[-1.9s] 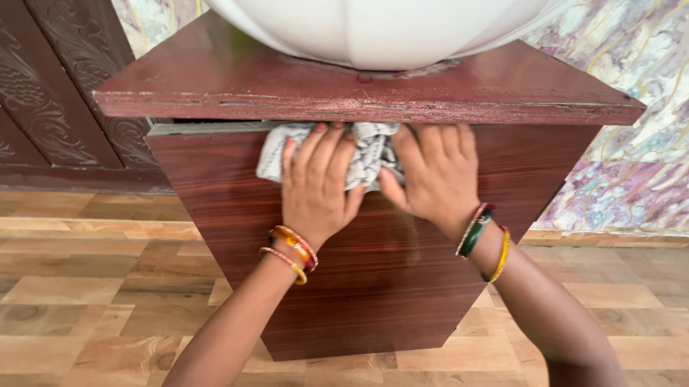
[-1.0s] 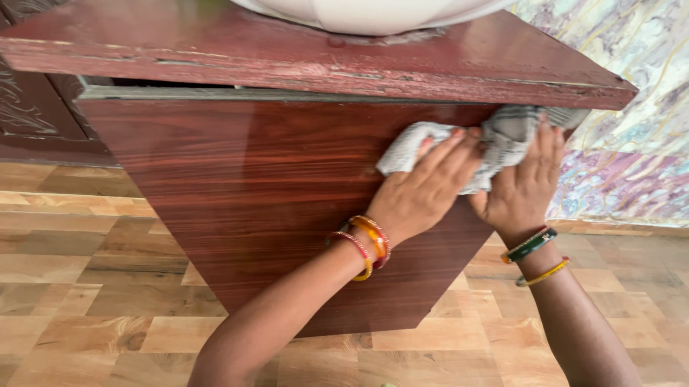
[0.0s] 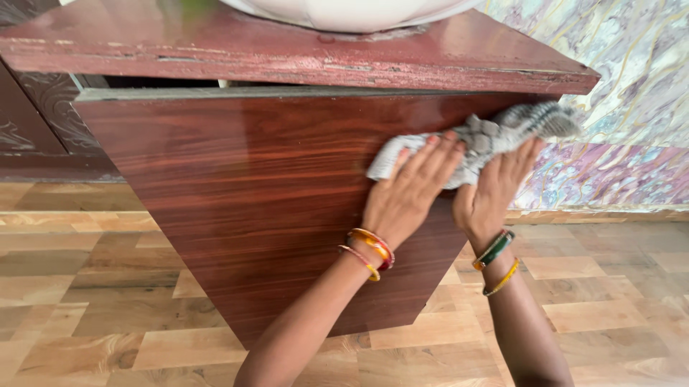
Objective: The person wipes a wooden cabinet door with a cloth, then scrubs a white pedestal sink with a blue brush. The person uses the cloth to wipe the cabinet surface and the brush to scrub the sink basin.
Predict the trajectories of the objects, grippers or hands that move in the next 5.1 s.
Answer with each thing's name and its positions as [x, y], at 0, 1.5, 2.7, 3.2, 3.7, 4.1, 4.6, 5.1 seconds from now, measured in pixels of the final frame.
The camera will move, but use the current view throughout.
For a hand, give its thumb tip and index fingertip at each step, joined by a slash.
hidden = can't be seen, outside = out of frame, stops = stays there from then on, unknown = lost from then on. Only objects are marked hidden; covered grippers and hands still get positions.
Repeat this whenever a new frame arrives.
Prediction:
grey and white striped cloth: [476, 143] [215, 301] [238, 336] [280, 341] [326, 316] [319, 284] [349, 193] [319, 263]
left hand: [429, 178]/[458, 145] [230, 315]/[214, 303] [251, 347]/[231, 339] [276, 346]/[266, 339] [323, 330]/[315, 314] [321, 296]/[309, 284] [341, 221]/[344, 197] [312, 282]/[307, 270]
right hand: [472, 176]/[494, 131] [214, 323]/[200, 307] [253, 344]/[230, 336] [304, 340]/[287, 325] [340, 333]/[330, 313] [321, 315]/[322, 302] [317, 229]/[341, 197] [305, 279]/[307, 265]

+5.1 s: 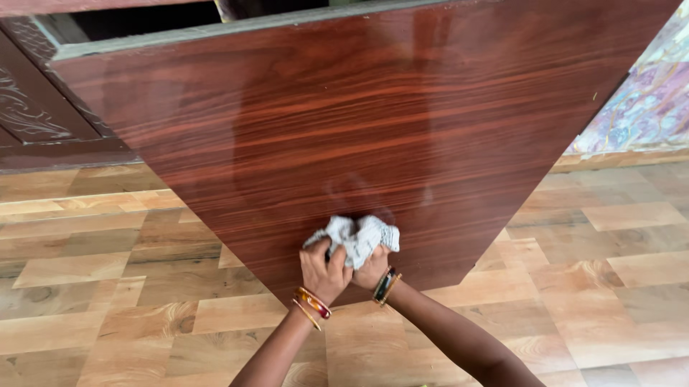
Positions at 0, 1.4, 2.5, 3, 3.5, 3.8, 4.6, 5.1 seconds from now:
grey and white striped cloth: [355, 238] [371, 197] [509, 106] [443, 206] [485, 176] [597, 64] [315, 220] [287, 220]
left hand: [349, 256]/[343, 245] [361, 222]/[363, 203] [486, 132]/[518, 93] [428, 226]/[438, 213] [462, 191]/[487, 169] [565, 91]/[629, 37] [298, 234]/[304, 230] [271, 224]/[273, 219]
right hand: [343, 253]/[343, 240] [366, 229]/[381, 189] [506, 138]/[529, 105] [440, 221]/[446, 212] [478, 191]/[489, 176] [577, 87]/[606, 70] [338, 225]/[318, 215] [307, 225]/[287, 215]

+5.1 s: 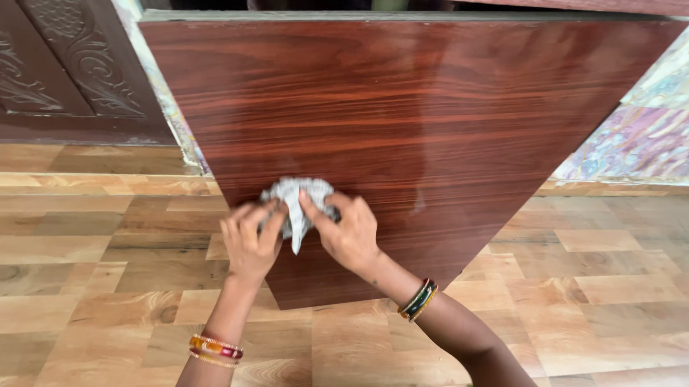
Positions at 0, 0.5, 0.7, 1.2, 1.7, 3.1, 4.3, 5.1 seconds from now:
grey and white striped cloth: [297, 206] [206, 99] [239, 198] [283, 249] [493, 143] [591, 99] [312, 239] [458, 219]
left hand: [278, 210]/[282, 205] [221, 131]/[186, 112] [257, 201]/[225, 204] [266, 258]/[270, 256] [468, 176]/[490, 140] [563, 151]/[582, 103] [306, 251]/[307, 239] [432, 242]/[451, 230]
right hand: [318, 212]/[302, 199] [262, 107]/[210, 71] [267, 201]/[234, 182] [308, 256]/[287, 243] [474, 134]/[526, 126] [550, 158]/[591, 126] [317, 284]/[317, 254] [472, 221]/[485, 227]

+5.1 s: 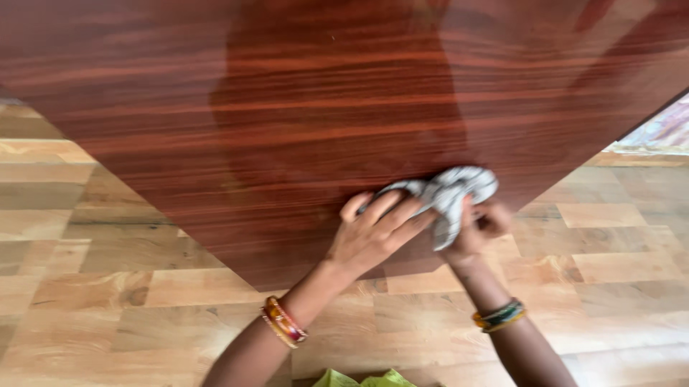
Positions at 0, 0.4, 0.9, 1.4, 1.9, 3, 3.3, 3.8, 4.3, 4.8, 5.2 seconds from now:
grey and white striped cloth: [444, 197] [359, 257] [273, 238] [246, 268] [309, 280] [493, 225] [434, 276] [417, 293] [340, 294] [315, 277] [415, 267]
left hand: [411, 223]/[434, 211] [328, 266]/[352, 266] [247, 251]/[264, 239] [220, 286]/[240, 275] [294, 294]/[304, 284] [467, 246]/[484, 231] [410, 290]/[426, 281] [403, 307]/[414, 293] [318, 305]/[331, 297] [308, 288]/[314, 280] [415, 279]/[416, 269]
right hand: [459, 199]/[472, 206] [378, 270]/[360, 258] [303, 252]/[281, 238] [272, 278]/[248, 269] [330, 288]/[313, 280] [487, 225]/[511, 212] [431, 290]/[445, 271] [410, 317]/[419, 291] [320, 324]/[341, 293] [289, 313]/[309, 278] [379, 290]/[391, 272]

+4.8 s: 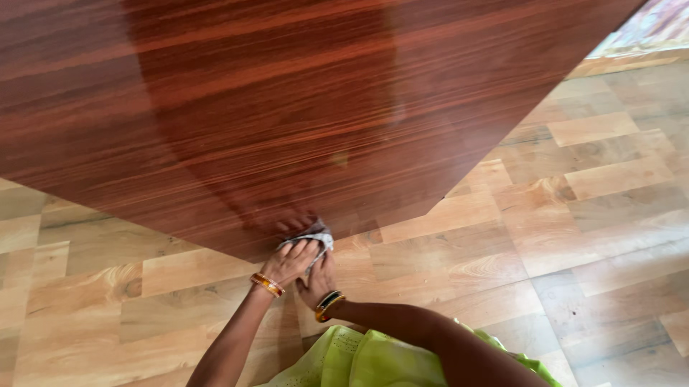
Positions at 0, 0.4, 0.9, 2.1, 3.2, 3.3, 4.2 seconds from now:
grey and white striped cloth: [317, 242] [414, 213] [389, 223] [467, 197] [345, 206] [337, 202] [272, 235]
left hand: [312, 253]/[316, 245] [416, 226]/[415, 216] [379, 234]/[387, 227] [463, 216]/[468, 200] [318, 225]/[325, 219] [307, 220]/[317, 214] [251, 245]/[256, 238]
right hand: [299, 280]/[310, 244] [382, 242]/[392, 222] [361, 260]/[383, 228] [413, 229]/[432, 204] [352, 225]/[341, 212] [345, 214]/[330, 205] [292, 232]/[271, 231]

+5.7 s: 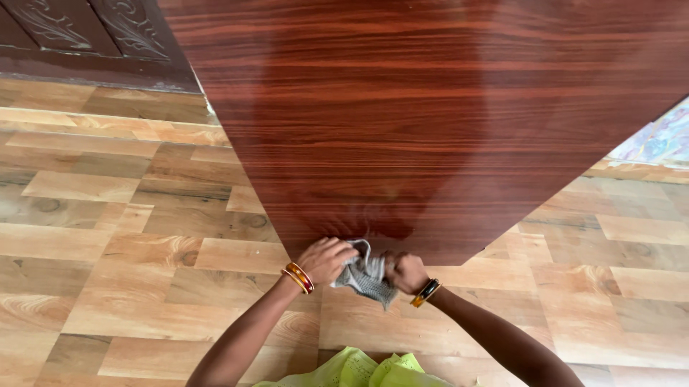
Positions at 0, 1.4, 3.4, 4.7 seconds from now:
grey and white striped cloth: [364, 275] [411, 233] [614, 80] [376, 72]
left hand: [343, 260]/[354, 251] [417, 226]/[385, 182] [311, 172]/[259, 137] [302, 164]/[257, 140]
right hand: [386, 264]/[385, 268] [459, 214]/[417, 196] [578, 103]/[606, 77] [348, 94]/[385, 74]

